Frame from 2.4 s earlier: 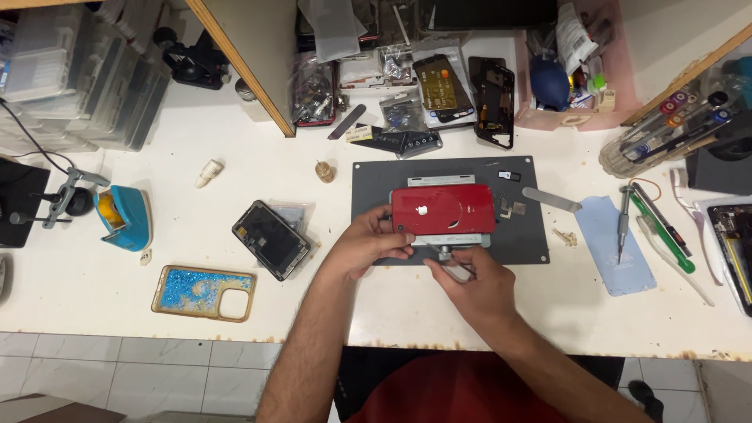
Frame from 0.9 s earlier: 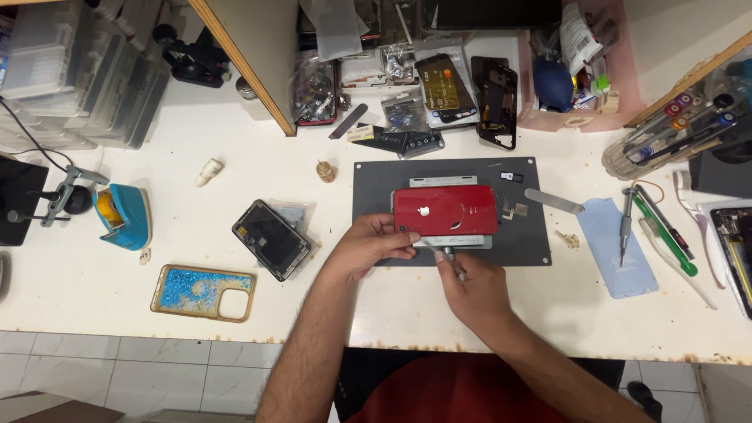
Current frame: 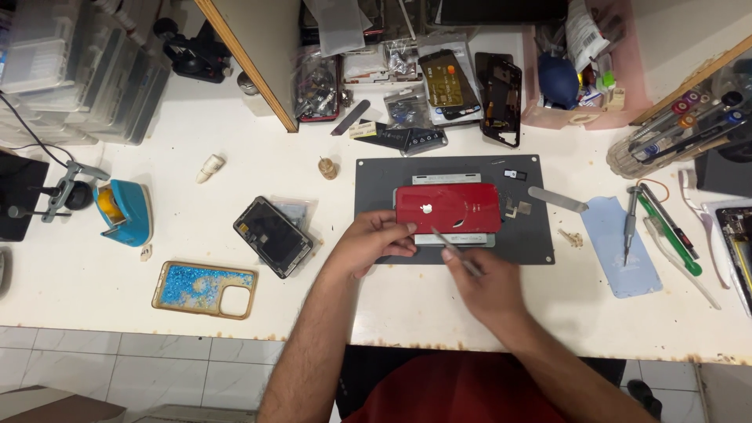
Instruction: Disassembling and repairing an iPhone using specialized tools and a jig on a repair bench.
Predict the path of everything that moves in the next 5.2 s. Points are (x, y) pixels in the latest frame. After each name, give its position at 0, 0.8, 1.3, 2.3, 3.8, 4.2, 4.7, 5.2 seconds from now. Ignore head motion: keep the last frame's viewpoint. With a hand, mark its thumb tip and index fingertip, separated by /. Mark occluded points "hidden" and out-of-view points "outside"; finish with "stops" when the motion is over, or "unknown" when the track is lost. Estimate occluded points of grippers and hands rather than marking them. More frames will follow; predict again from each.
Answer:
metal scalpel: (457, 251) (514, 203) (544, 226) (545, 227) (562, 178) (486, 192) (493, 173) (489, 175)
left hand: (418, 228)/(417, 223) (398, 208)/(406, 218) (394, 273)/(359, 224) (393, 266)/(362, 220) (381, 186)/(385, 165) (406, 176)/(423, 171) (416, 170)/(435, 173) (426, 191)/(431, 169)
right hand: (446, 255)/(457, 269) (500, 216)/(498, 229) (530, 270)/(563, 264) (532, 269)/(557, 241) (556, 182)/(550, 193) (493, 194)/(493, 186) (475, 174)/(476, 169) (489, 173)/(485, 165)

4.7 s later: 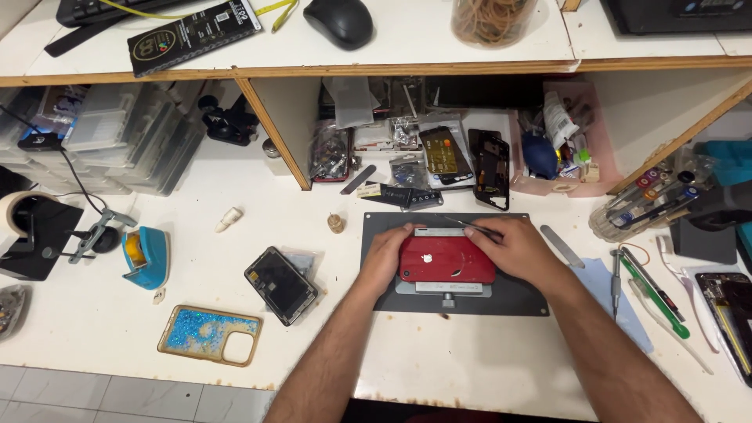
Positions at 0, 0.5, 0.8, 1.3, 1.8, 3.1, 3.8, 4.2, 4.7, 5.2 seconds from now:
metal scalpel: (484, 230) (480, 232) (487, 261) (498, 266) (496, 267) (464, 249) (519, 221) (532, 234) (541, 266) (492, 258)
left hand: (416, 225)/(432, 229) (424, 244)/(429, 225) (423, 260)/(425, 226) (430, 257)/(427, 225) (432, 267)/(428, 231) (428, 260)/(424, 226) (423, 256)/(422, 225) (424, 256)/(423, 227) (423, 252)/(423, 226) (425, 258)/(423, 227)
right hand: (468, 230)/(469, 226) (480, 230)/(477, 223) (494, 266)/(492, 254) (511, 274)/(504, 264) (501, 272)/(498, 264) (468, 254)/(466, 239) (510, 226)/(507, 220) (529, 247)/(530, 240) (537, 278)/(534, 265) (498, 263)/(497, 252)

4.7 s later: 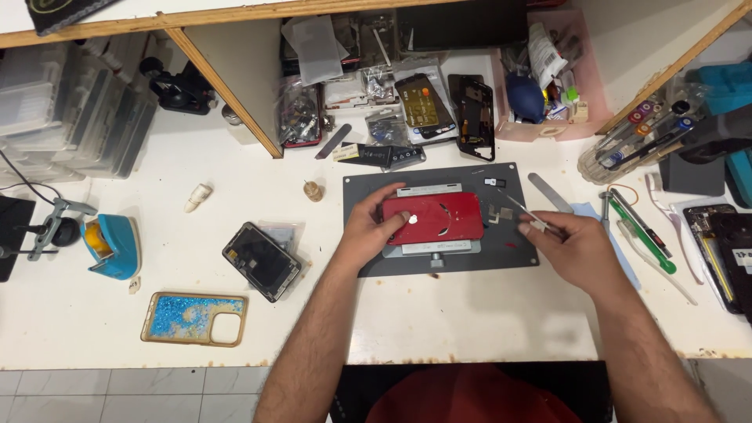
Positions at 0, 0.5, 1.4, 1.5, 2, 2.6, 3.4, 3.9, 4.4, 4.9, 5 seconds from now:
metal scalpel: (531, 216) (480, 213) (488, 234) (489, 236) (485, 237) (484, 237) (482, 235) (476, 239) stops
left hand: (407, 214)/(406, 185) (410, 219)/(405, 187) (414, 221)/(407, 188) (412, 220)/(402, 185) (428, 259)/(427, 255) (433, 242)/(443, 256) (432, 244)/(442, 256) (431, 242)/(445, 254) (432, 242)/(445, 254) (440, 267)/(428, 283) (407, 246)/(396, 260)
right hand: (527, 229)/(523, 216) (486, 218)/(484, 206) (495, 239)/(490, 226) (496, 240)/(489, 230) (493, 242)/(489, 231) (492, 242)/(484, 233) (494, 240)/(486, 233) (486, 243)/(480, 237) (485, 241)/(479, 232) stops

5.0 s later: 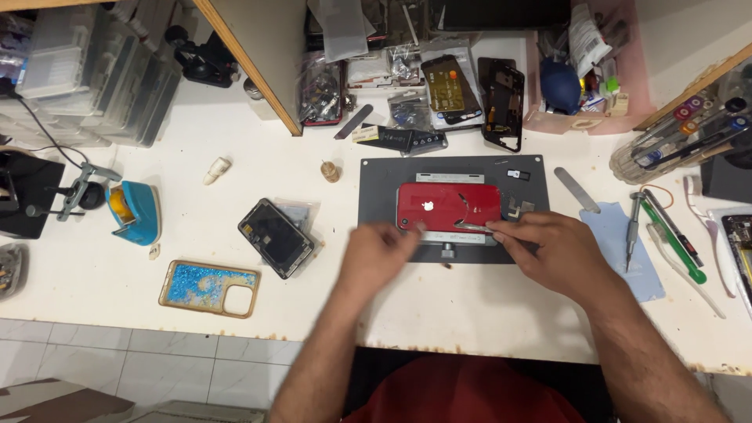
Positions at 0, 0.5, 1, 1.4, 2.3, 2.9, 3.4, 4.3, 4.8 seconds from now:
left hand: (420, 234)/(407, 247) (430, 250)/(427, 170) (435, 250)/(421, 172) stops

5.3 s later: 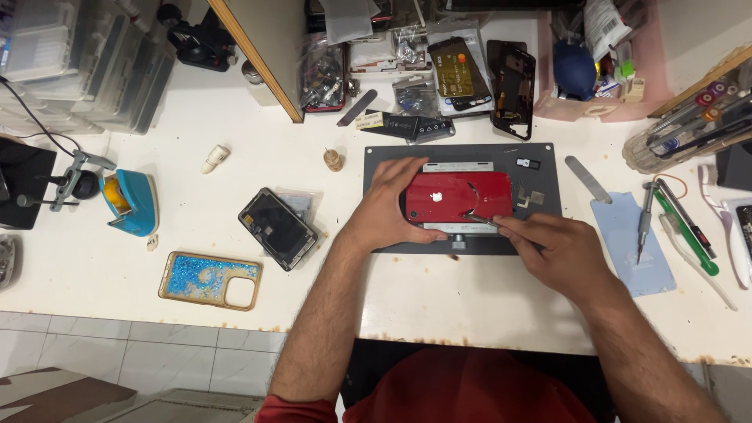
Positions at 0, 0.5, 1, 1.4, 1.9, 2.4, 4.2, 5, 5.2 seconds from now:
metal scalpel: (498, 222) (496, 218) (499, 205) (463, 206) (558, 179) (596, 204) (588, 252) stops
left hand: (442, 243)/(426, 159) (442, 243)/(426, 159) (442, 243)/(425, 160) (440, 246)/(425, 159) (442, 249)/(426, 157) (437, 209)/(423, 158) (443, 245)/(433, 162) stops
right hand: (509, 228)/(501, 223) (504, 226)/(500, 217) (496, 212)/(494, 197) (471, 210)/(466, 197) (542, 191)/(546, 179) (578, 224)/(580, 220) outside (542, 141)/(556, 144) (541, 138)/(554, 146)

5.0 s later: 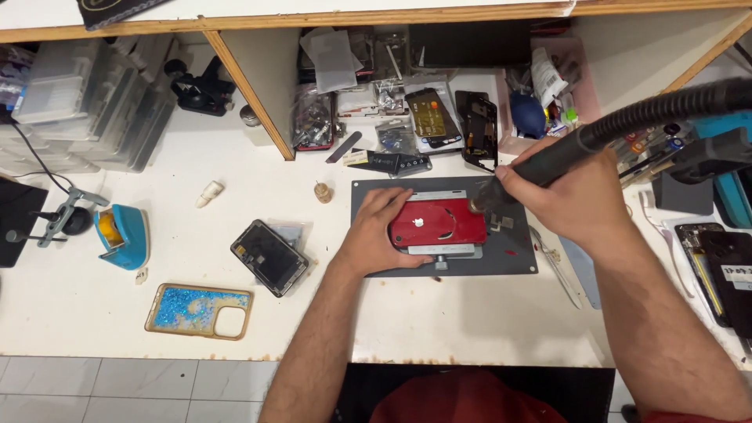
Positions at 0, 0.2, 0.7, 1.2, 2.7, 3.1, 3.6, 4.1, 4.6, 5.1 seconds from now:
black hot air gun with hose: (543, 167) (540, 169) (538, 176) (532, 177) (446, 152) (461, 149) (456, 146) (446, 150) (490, 142) (503, 144)
left hand: (429, 264)/(413, 192) (429, 264)/(412, 191) (428, 264)/(411, 191) (428, 267)/(407, 188) (417, 272)/(404, 194) (420, 270)/(405, 194) (411, 234)/(402, 191) (397, 227)/(401, 191) (403, 208)/(405, 195) (539, 134)/(527, 117)
right hand: (505, 168)/(516, 171) (504, 166)/(515, 172) (503, 174)/(514, 180) (498, 175)/(508, 180) (420, 153)/(429, 154) (435, 149)/(444, 153) (428, 148)/(439, 153) (421, 153)/(435, 155) (455, 141)/(471, 150) (484, 173)/(490, 162)

